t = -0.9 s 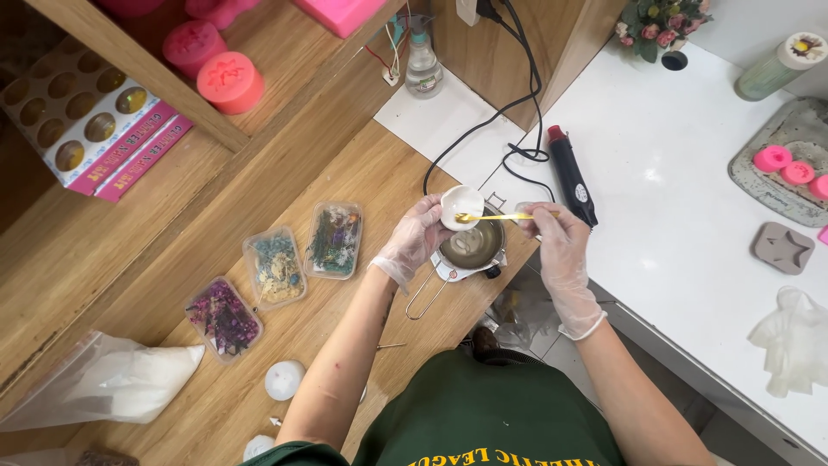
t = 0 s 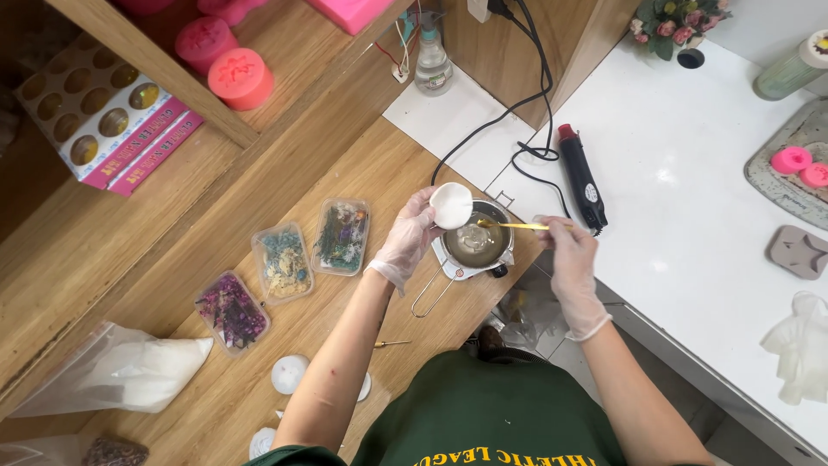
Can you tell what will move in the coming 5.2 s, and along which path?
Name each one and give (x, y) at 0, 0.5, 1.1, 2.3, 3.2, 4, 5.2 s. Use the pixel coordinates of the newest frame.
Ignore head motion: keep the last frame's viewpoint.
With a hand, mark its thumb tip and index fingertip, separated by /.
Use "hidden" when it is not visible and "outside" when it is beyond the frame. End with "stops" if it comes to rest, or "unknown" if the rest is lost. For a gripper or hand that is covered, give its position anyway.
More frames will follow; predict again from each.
white cylindrical candle: (452, 206) (460, 206) (464, 212) (453, 216) (466, 219) (467, 208) (460, 197)
small gold spoon: (516, 225) (512, 220) (511, 213) (509, 228) (503, 209) (503, 205) (509, 212)
left hand: (434, 207)/(439, 190) (443, 211)/(449, 194) (451, 209)/(453, 200) (445, 211)/(446, 201) (443, 213)/(456, 208) (450, 210)/(459, 193) (435, 193)/(454, 181)
right hand: (552, 223)/(540, 221) (560, 221)/(546, 218) (555, 209)/(541, 208) (542, 224)/(530, 222) (539, 201)/(526, 201) (535, 200)/(520, 199) (553, 204)/(538, 207)

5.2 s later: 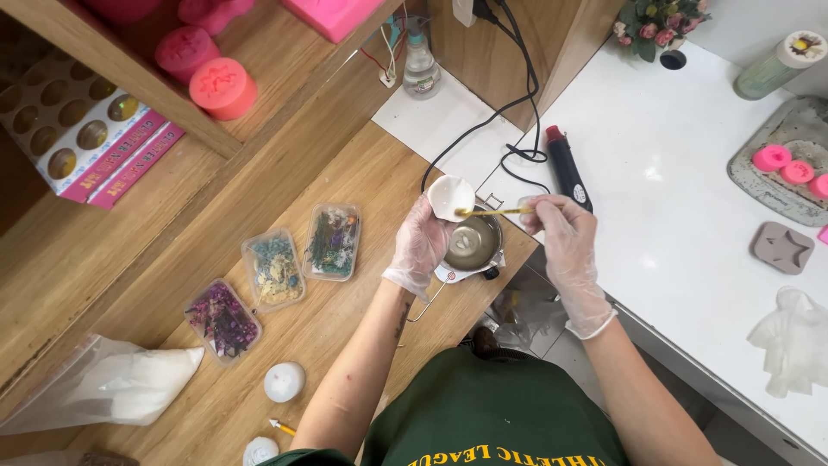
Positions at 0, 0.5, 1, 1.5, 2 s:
white cylindrical candle: (450, 198) (438, 201) (434, 220) (456, 235) (456, 241)
small gold spoon: (498, 212) (515, 210) (489, 229) (491, 220) (482, 228)
left hand: (424, 194)/(443, 182) (412, 195)/(432, 186) (404, 209)/(429, 206) (436, 212)/(451, 217) (438, 211)/(452, 221)
right hand: (542, 203)/(527, 207) (565, 202)/(548, 203) (516, 222)/(505, 223) (527, 214)/(514, 213) (523, 217)/(510, 217)

